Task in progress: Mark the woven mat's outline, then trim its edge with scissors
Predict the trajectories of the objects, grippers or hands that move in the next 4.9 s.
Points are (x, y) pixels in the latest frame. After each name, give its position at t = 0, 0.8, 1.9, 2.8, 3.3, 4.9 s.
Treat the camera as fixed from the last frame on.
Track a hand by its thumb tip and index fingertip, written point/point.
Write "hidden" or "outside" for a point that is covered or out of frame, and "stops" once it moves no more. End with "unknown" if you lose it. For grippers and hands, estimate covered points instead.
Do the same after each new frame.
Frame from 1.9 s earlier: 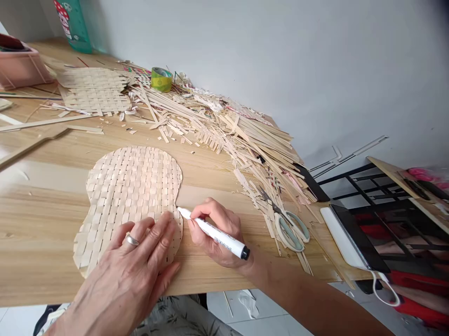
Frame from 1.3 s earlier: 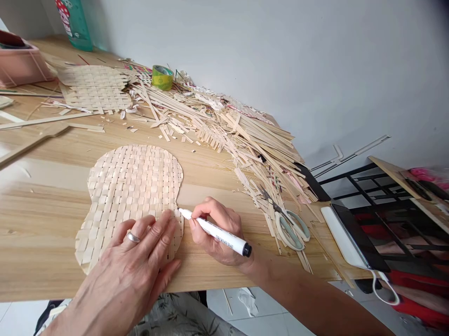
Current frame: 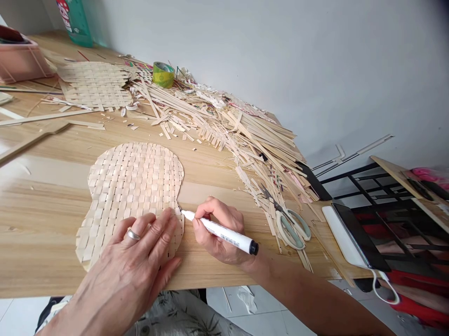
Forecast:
white marker with black end: (220, 231) (227, 236) (229, 240) (230, 241) (232, 241) (216, 178)
right hand: (198, 216)/(198, 223) (201, 219)/(203, 228) (202, 226)/(206, 233) (204, 229)/(206, 237) (205, 231)/(208, 239) (217, 193)/(203, 179)

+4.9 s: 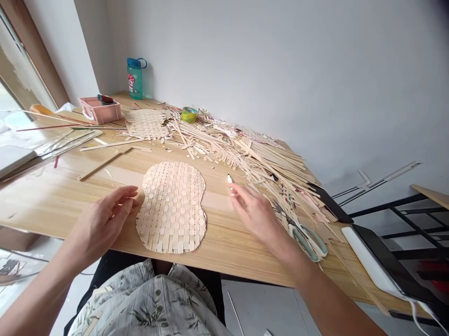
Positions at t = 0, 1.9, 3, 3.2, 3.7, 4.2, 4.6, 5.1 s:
woven bamboo mat with rounded lobes: (172, 206) (164, 244) (175, 148) (182, 126) (157, 130) (162, 134) stops
white-handled scissors: (300, 234) (300, 234) (311, 226) (343, 208) (217, 182) (215, 190) stops
right hand: (235, 199)/(223, 188) (199, 314)/outside (320, 229)/(328, 234) (341, 214)/(332, 215) (220, 181)/(210, 189) (209, 191)/(209, 194) (211, 190)/(211, 193) (208, 189)/(216, 197)

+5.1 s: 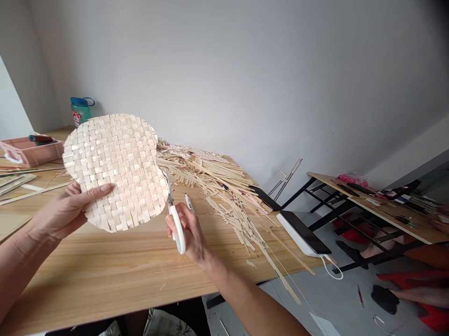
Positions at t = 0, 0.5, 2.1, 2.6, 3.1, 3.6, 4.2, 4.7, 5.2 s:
woven bamboo mat with rounded lobes: (117, 173) (118, 174) (121, 179) (122, 180) (123, 181) (120, 180) (126, 184) (139, 193) (140, 193)
white-handled scissors: (173, 214) (173, 213) (174, 216) (174, 216) (174, 217) (181, 210) (189, 202) (195, 199) (193, 201)
left hand: (115, 187)/(112, 178) (116, 188)/(114, 178) (116, 192)/(115, 184) (116, 194)/(115, 187) (117, 194)/(117, 187) (114, 193)/(115, 186) (121, 197)/(121, 190) (132, 209)/(133, 200) (131, 211)/(133, 202)
right hand: (163, 217)/(174, 222) (161, 217)/(173, 223) (163, 221)/(177, 227) (165, 223)/(179, 228) (166, 224)/(179, 229) unknown

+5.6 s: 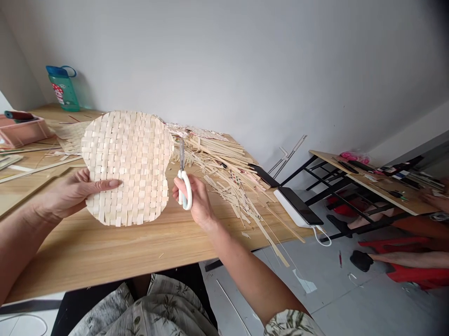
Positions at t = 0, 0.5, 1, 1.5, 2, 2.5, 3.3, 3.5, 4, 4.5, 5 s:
woven bamboo mat with rounded lobes: (128, 169) (109, 159) (111, 161) (115, 163) (117, 163) (116, 162) stops
white-handled scissors: (183, 175) (179, 181) (175, 188) (171, 194) (171, 193) (172, 194) (171, 192) (171, 192) (170, 192) (173, 192) (174, 188)
left hand: (118, 184)/(121, 175) (100, 172)/(102, 164) (102, 172)/(105, 165) (109, 173)/(111, 167) (112, 173)/(114, 167) (108, 171)/(112, 164) (110, 172)/(113, 163) (110, 171)/(114, 164) (113, 170)/(115, 162) stops

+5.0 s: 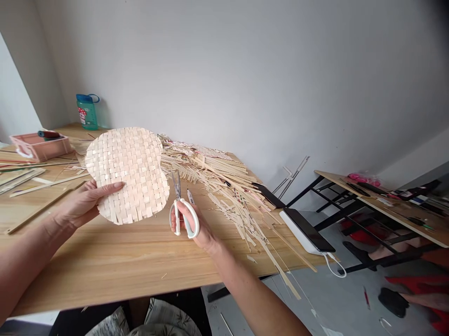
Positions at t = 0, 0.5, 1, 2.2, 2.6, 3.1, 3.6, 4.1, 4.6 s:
woven bamboo mat with rounded lobes: (128, 175) (130, 176) (133, 177) (139, 182) stops
white-handled scissors: (180, 204) (178, 204) (179, 213) (192, 189) (193, 192) (190, 193) (187, 195) stops
left hand: (125, 183)/(128, 175) (123, 183)/(126, 179) (121, 190)/(126, 187) (126, 199)/(132, 195) (126, 198)/(133, 195) (124, 200)/(132, 195) (125, 198)/(131, 192) stops
right hand: (175, 201)/(173, 216) (176, 201)/(172, 213) (175, 212)/(179, 216) (191, 190)/(189, 190) (189, 193)/(189, 193) (186, 195)/(186, 196) (184, 198)/(181, 198) (181, 200)/(181, 199) (185, 195)/(180, 200)

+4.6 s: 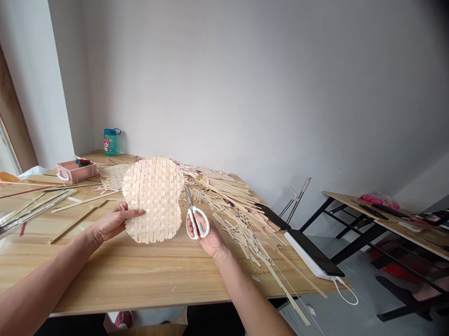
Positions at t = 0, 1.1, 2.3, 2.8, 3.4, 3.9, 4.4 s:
woven bamboo mat with rounded lobes: (153, 200) (152, 197) (149, 204) (156, 223) (160, 237) (164, 241) (162, 248)
white-handled scissors: (194, 213) (189, 220) (190, 218) (207, 210) (212, 217) (208, 212) (205, 208)
left hand: (146, 211)/(149, 207) (146, 209)/(146, 205) (145, 213)/(145, 208) (156, 226)/(155, 221) (149, 243)/(139, 253) (159, 205)/(160, 206) (158, 228)/(172, 226)
right hand: (194, 213)/(189, 218) (184, 221)/(185, 228) (186, 218)/(190, 225) (207, 214)/(211, 218) (214, 218)/(217, 217) (201, 225)/(203, 225) (201, 221)/(200, 220)

